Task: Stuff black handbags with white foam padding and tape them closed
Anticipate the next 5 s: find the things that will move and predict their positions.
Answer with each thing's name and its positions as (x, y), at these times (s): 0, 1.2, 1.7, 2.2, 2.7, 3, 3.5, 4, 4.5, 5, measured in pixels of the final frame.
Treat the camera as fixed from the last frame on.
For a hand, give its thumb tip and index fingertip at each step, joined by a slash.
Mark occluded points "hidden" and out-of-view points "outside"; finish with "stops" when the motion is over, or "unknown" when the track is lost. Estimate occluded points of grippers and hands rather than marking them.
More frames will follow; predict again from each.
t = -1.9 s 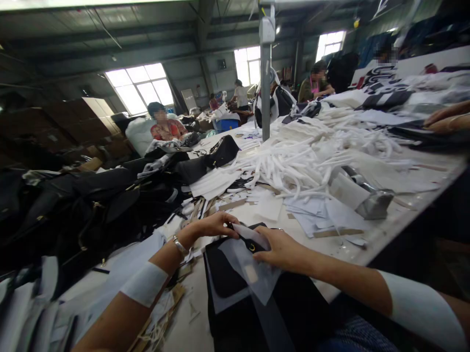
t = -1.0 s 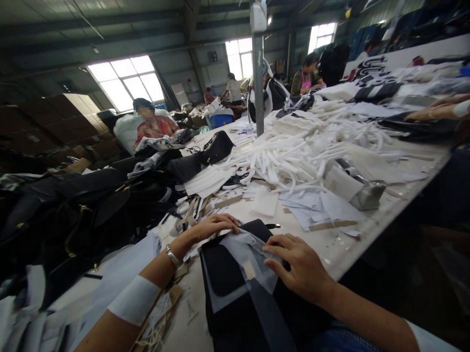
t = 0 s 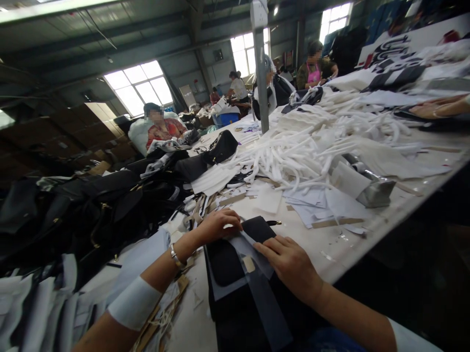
small white foam wrapping sheet: (253, 252) (248, 248) (255, 249) (261, 247) (237, 258) (229, 268) (220, 262) (216, 258) (214, 246) (215, 247)
left hand: (240, 230)/(242, 232) (232, 242)/(237, 243) (234, 229)/(237, 228) (237, 227)/(240, 220) (228, 231)/(231, 236) (231, 238)/(223, 232) (229, 240)/(221, 227) (226, 236)/(219, 228) (227, 241)/(215, 224) (229, 247)/(221, 230)
right hand: (267, 252)/(255, 247) (260, 263)/(255, 251) (263, 246)/(264, 250) (241, 232)/(242, 225) (231, 237)/(237, 239) (231, 240)/(238, 242) (231, 231)/(224, 227) (227, 235)/(214, 233) (225, 232)/(220, 237) (226, 227)/(220, 232)

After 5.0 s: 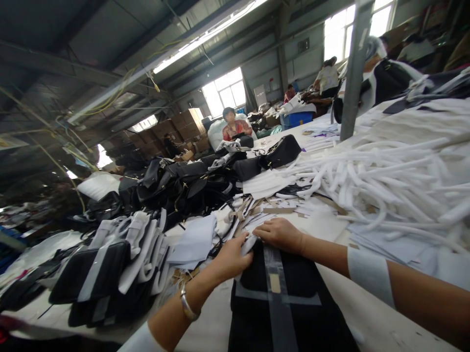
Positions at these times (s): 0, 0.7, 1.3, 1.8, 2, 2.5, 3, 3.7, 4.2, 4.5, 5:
small white foam wrapping sheet: (247, 248) (251, 271) (249, 265) (250, 264) (250, 263) (252, 274) (252, 274) (249, 274) (243, 267) (241, 265) (245, 269)
piece of clear tape: hidden hidden hidden outside outside (318, 259) (257, 240) (258, 249) hidden hidden hidden
left hand: (259, 256)/(256, 237) (262, 244)/(257, 250) (254, 251)/(255, 246) (254, 253)/(254, 247) (253, 251)/(253, 246) (259, 250)/(258, 251) (256, 249)/(255, 250) (255, 249)/(257, 243) (255, 242)/(257, 247) (254, 239)/(257, 246) (259, 244)/(257, 242)
right hand: (261, 236)/(255, 237) (294, 236)/(282, 230) outside outside outside (323, 258)/(321, 265) (253, 240)/(262, 248) (258, 249)/(265, 255) (258, 251)/(259, 252) (255, 248)/(256, 252) (248, 242)/(247, 248)

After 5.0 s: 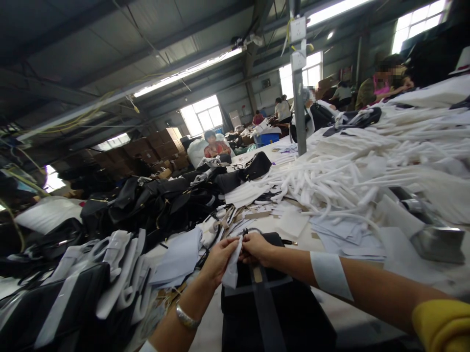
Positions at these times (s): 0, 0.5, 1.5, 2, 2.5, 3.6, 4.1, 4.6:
small white foam wrapping sheet: (232, 265) (231, 269) (241, 244) (241, 243) (239, 241) (230, 268) (241, 269) (245, 269)
left hand: (242, 239)/(241, 239) (236, 246)/(239, 243) (238, 256)/(245, 246) (240, 257)/(246, 248) (240, 252)/(245, 246) (235, 239)/(233, 237) (242, 254)/(232, 244) (228, 284)/(226, 269)
right hand: (233, 242)/(233, 247) (242, 234)/(243, 240) (234, 238)/(237, 243) (235, 235)/(236, 238) (236, 236)/(235, 237) (242, 238)/(235, 237) (248, 236)/(236, 231) (293, 289)/(284, 258)

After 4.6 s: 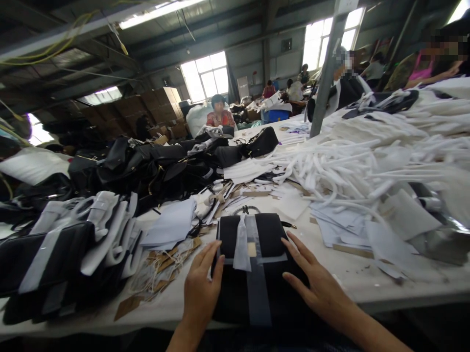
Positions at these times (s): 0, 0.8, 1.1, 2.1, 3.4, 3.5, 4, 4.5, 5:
black handbag: (255, 269) (256, 268) (256, 268) (257, 272) (273, 280) (277, 276) stops
brown hang tag with white string: hidden hidden hidden hidden hidden hidden hidden (157, 259) (181, 225)
left hand: (220, 258)/(219, 243) (221, 258)/(216, 242) (220, 257)/(215, 241) (209, 255)/(211, 249) unknown
right hand: (287, 270)/(282, 240) (284, 259)/(283, 237) (288, 258)/(291, 236) (295, 262)/(299, 243) (309, 268)/(302, 234) (301, 255)/(290, 226) unknown

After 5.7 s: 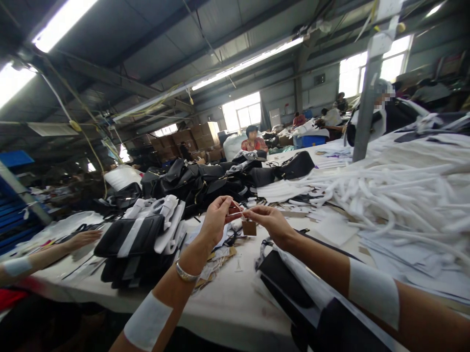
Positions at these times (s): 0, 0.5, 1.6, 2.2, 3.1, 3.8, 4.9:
brown hang tag with white string: (249, 227) (271, 231) (270, 225) (268, 235) (257, 236) (258, 237) (261, 233)
left hand: (234, 196)/(233, 202) (247, 210)/(250, 206) (258, 244)/(263, 240) (265, 256)/(272, 237) (249, 231)/(249, 223) (255, 243)/(254, 231) (254, 233)/(257, 231)
right hand: (246, 213)/(246, 217) (261, 209)/(263, 214) (263, 224)/(269, 228) (261, 234)/(265, 237) (254, 237)/(257, 239) (256, 238)/(257, 241) (258, 233)/(260, 236)

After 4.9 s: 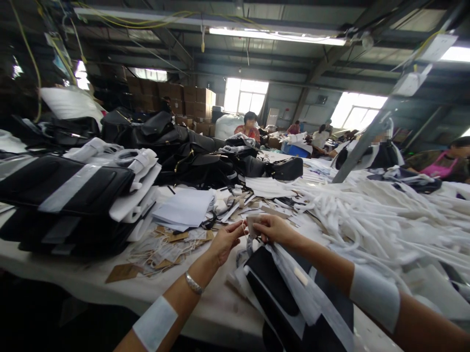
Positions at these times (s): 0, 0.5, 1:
brown hang tag with white string: (253, 226) (249, 224) (246, 231)
left hand: (247, 225)/(247, 222) (249, 219)/(248, 217) (244, 225)/(240, 214)
right hand: (251, 226)/(251, 229) (250, 228)/(252, 232) (249, 220)/(244, 222)

